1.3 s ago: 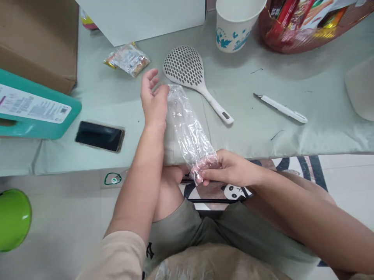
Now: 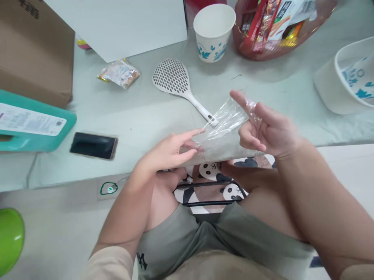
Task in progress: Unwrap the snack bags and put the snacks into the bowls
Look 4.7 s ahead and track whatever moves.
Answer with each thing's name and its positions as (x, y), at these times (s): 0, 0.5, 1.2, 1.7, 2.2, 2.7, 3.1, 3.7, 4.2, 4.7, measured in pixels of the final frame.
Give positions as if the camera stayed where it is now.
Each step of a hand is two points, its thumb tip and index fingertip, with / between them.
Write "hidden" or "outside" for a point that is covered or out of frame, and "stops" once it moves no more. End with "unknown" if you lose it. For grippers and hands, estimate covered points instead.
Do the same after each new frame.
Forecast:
clear plastic film sheet: (224, 124) (205, 163) (194, 148) (212, 131) (204, 140) (200, 149) (203, 143) (197, 133) (200, 133) (203, 134)
left hand: (195, 152)/(207, 131) (195, 181)/(203, 179) (161, 108)/(191, 109) (203, 157)/(203, 115) (195, 156)/(203, 143) (197, 159)/(210, 125) (205, 143)/(208, 140) (199, 131)/(199, 128) (208, 136)/(205, 131) (207, 139)/(203, 140)
right hand: (248, 98)/(225, 99) (213, 129)/(207, 132) (201, 170)/(207, 181) (215, 134)/(193, 138) (216, 132)/(214, 152) (208, 161)/(221, 177) (209, 161)/(214, 161) (209, 132)/(211, 128) (206, 135)/(205, 128) (204, 141)/(205, 133)

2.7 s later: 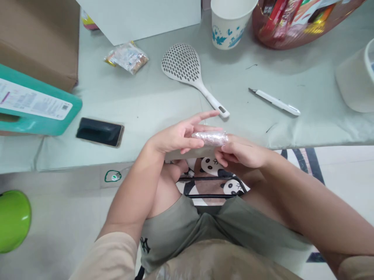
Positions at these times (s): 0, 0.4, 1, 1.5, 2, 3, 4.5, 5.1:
clear plastic film sheet: (210, 138) (213, 133) (208, 122) (210, 123) (214, 125) (208, 114) hidden hidden
clear plastic snack wrapping: (127, 58) (127, 58) (127, 58) (127, 58) (127, 58) (127, 58) (127, 58) (124, 65)
yellow snack bar: hidden hidden hidden hidden hidden hidden (90, 55) (98, 65)
left hand: (209, 148)/(222, 114) (218, 132)/(218, 131) (212, 120)/(210, 118) (221, 125)/(216, 122) (218, 129)/(212, 131) (219, 117)/(213, 118) (147, 85)/(154, 90) (126, 91)/(126, 93)
right hand: (218, 151)/(230, 168) (217, 152)/(223, 152) (221, 121)/(223, 118) (218, 125)/(217, 118) (215, 131)/(216, 124) (212, 113)/(214, 117) (192, 115)/(192, 119) (126, 79)/(123, 53)

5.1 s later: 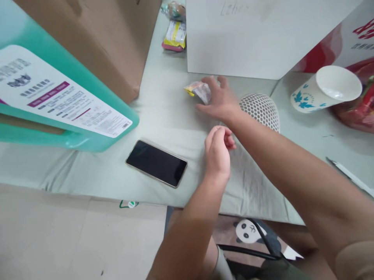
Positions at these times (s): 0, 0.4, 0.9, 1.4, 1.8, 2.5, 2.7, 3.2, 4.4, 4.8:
clear plastic snack wrapping: (200, 92) (250, 120) (313, 165) (320, 158) (317, 158) (316, 158) (317, 156) (298, 145) (294, 153) (308, 172)
white utility knife: (352, 177) (352, 177) (352, 177) (348, 170) outside (352, 191) (345, 192) (327, 197) (367, 158) (370, 173)
yellow snack bar: (190, 91) (237, 122) outside outside outside outside outside (356, 154) (352, 158) outside
left hand: (222, 129)/(229, 135) (229, 120)/(236, 144) (353, 176)/(309, 156) (343, 160)/(303, 145) (341, 164)/(302, 141) (349, 168)/(305, 145) (349, 167)/(306, 144) (324, 151)/(288, 134) (320, 153)/(286, 139) (321, 159)/(303, 157)
right hand: (200, 106)/(205, 82) (249, 138)/(252, 115) (290, 179)/(320, 165) (342, 176)/(340, 168) outside/(357, 188) (358, 190)/(311, 187) (348, 189)/(307, 191) (321, 194)/(293, 199) (357, 166)/(345, 159) (340, 173)/(342, 162)

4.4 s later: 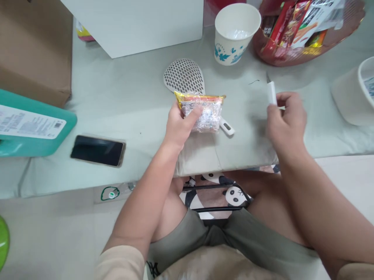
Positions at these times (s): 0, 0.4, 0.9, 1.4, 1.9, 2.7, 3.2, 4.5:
clear plastic snack wrapping: (202, 112) (219, 126) (221, 122) (221, 121) (205, 117) (213, 131) (214, 132) (209, 133)
white utility knife: (272, 97) (266, 110) (270, 113) stops
yellow snack bar: (200, 99) (218, 113) (221, 112) (218, 116) (192, 112) (200, 126) (201, 127) (195, 127)
left hand: (204, 104)/(194, 101) (214, 110)/(211, 113) (220, 113)/(212, 114) (204, 98)/(208, 120) (200, 104)/(207, 105) (212, 117)/(216, 113) (214, 119)/(218, 113) (207, 117)/(212, 111)
right hand: (266, 108)/(261, 104) (249, 119)/(252, 107) (224, 132)/(223, 135) (224, 130)/(226, 134) (212, 145)/(213, 146) (215, 140)/(221, 141) (215, 142)/(219, 145) (226, 136)/(226, 137)

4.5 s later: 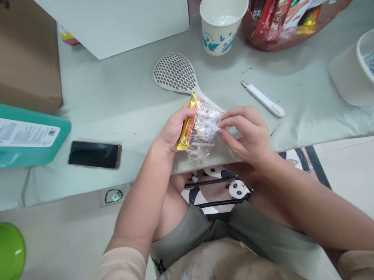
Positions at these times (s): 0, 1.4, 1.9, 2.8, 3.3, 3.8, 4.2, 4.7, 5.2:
clear plastic snack wrapping: (202, 127) (213, 112) (209, 118) (200, 138) (195, 128) (196, 127) (198, 130) (200, 132) (197, 130)
yellow snack bar: (188, 123) (197, 122) (196, 130) (190, 136) stops
blue and white biscuit packet: (206, 131) (217, 126) (215, 130) (214, 144) stops
pale pink snack packet: hidden (213, 109) (210, 116) (208, 125) stops
left hand: (198, 111)/(204, 104) (207, 119)/(203, 102) (198, 119)/(189, 110) (191, 124)/(181, 117) (161, 97)/(159, 114) unknown
right hand: (219, 129)/(219, 129) (213, 126)/(223, 108) (212, 133)/(220, 112) (209, 125)/(214, 107) (220, 90)/(220, 99) (218, 104)/(223, 95) (228, 113)/(226, 108) (240, 115)/(234, 108) (225, 110)/(217, 96)

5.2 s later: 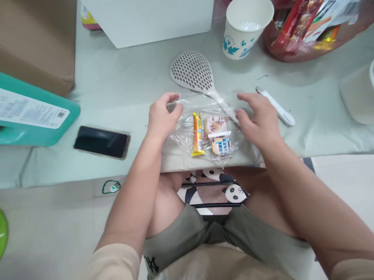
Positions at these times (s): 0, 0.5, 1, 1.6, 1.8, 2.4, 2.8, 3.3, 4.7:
clear plastic snack wrapping: (207, 128) (214, 122) (215, 126) (215, 124) (216, 125) (212, 127) (212, 125) (211, 128) (218, 139)
yellow snack bar: (198, 135) (198, 135) (198, 135) (198, 135) (198, 135) (198, 135) (198, 135) (198, 135) (210, 115)
blue and white biscuit packet: (221, 145) (221, 145) (221, 145) (221, 145) (221, 145) (221, 145) (221, 145) (221, 145) (272, 151)
left hand: (179, 105)/(180, 97) (181, 121)/(185, 110) (179, 146)/(186, 143) (187, 148)/(187, 132) (196, 146)/(195, 141) (177, 164)/(184, 158) (175, 161)/(178, 159) (168, 166)/(172, 166) (203, 124)/(207, 114)
right hand: (238, 112)/(232, 98) (250, 122)/(242, 109) (245, 152)/(239, 152) (250, 150)/(249, 155) (248, 150)/(247, 153) (248, 150)/(246, 150) (251, 152)/(252, 154) (259, 151)/(255, 154) (274, 141)/(286, 126)

